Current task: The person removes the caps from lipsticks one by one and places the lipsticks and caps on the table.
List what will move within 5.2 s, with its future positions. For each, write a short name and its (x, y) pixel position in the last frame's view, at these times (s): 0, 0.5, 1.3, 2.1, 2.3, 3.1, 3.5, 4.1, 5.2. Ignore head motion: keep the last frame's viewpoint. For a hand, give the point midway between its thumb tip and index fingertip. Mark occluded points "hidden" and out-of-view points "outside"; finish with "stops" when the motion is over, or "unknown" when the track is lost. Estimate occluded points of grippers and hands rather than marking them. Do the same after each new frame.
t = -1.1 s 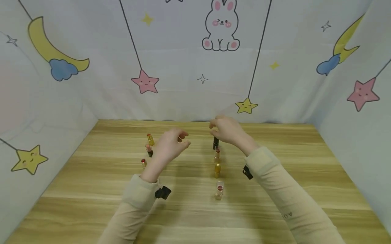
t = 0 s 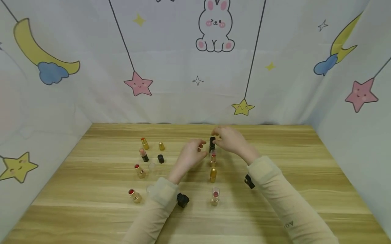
black lipstick cap: (212, 141) (212, 141) (211, 139) (214, 138) (215, 137) (217, 137) (219, 136) (221, 135) (227, 134)
left hand: (203, 147) (206, 149) (207, 149) (208, 146) stops
right hand: (209, 138) (207, 141) (204, 142) (208, 140) (209, 138) (211, 138) (213, 137) (214, 135) (222, 132)

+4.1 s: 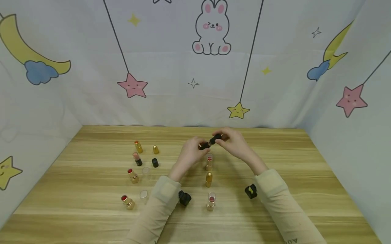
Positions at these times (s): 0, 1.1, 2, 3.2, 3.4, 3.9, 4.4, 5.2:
black lipstick cap: (217, 138) (223, 137) (223, 145) (221, 149) (221, 150) (220, 151) stops
left hand: (206, 146) (205, 147) (204, 150) (202, 153) stops
right hand: (210, 138) (218, 135) (218, 143) (214, 148) (214, 148) (214, 150) stops

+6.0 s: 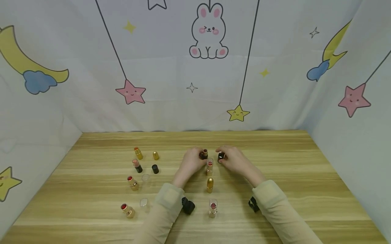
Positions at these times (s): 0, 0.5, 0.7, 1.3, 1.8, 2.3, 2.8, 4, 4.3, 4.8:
left hand: (204, 158) (201, 157) (200, 159) (201, 164) (200, 167) (206, 169) (206, 170) (207, 168) stops
right hand: (214, 155) (217, 155) (219, 154) (217, 155) (210, 159) (207, 161) (204, 161) (208, 159) (211, 159) (213, 159)

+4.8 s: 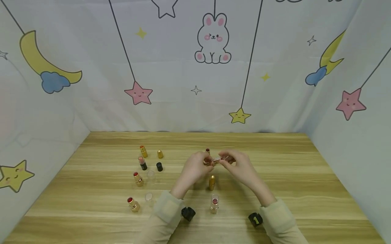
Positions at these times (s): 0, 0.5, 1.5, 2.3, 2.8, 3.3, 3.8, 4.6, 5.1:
clear lipstick cap: (219, 159) (220, 159) (224, 156) (228, 158) (228, 165) (228, 167) stops
left hand: (210, 164) (209, 164) (207, 164) (208, 165) (207, 166) (206, 168) stops
right hand: (216, 158) (217, 157) (221, 154) (225, 156) (225, 162) (223, 163) (222, 165) stops

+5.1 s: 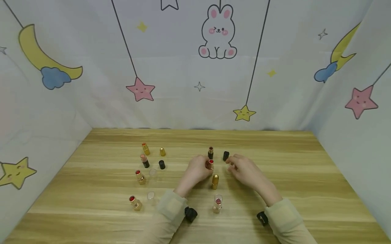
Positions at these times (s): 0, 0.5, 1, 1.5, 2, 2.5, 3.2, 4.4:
left hand: (208, 169) (208, 169) (207, 168) (203, 170) (203, 175) (209, 183) (214, 183) (214, 179)
right hand: (223, 165) (222, 164) (222, 163) (227, 163) (227, 162) (216, 171) (208, 178) (211, 176)

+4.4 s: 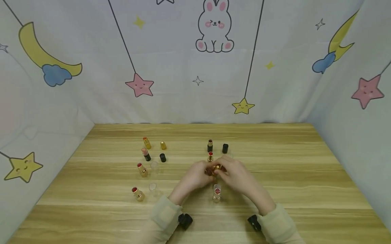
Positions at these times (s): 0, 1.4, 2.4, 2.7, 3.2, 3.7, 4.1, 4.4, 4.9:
gold lipstick cap: (218, 167) (218, 166) (224, 161) (226, 162) (227, 166) (229, 169) (229, 171) stops
right hand: (210, 168) (212, 165) (218, 160) (219, 161) (220, 167) (221, 171) stops

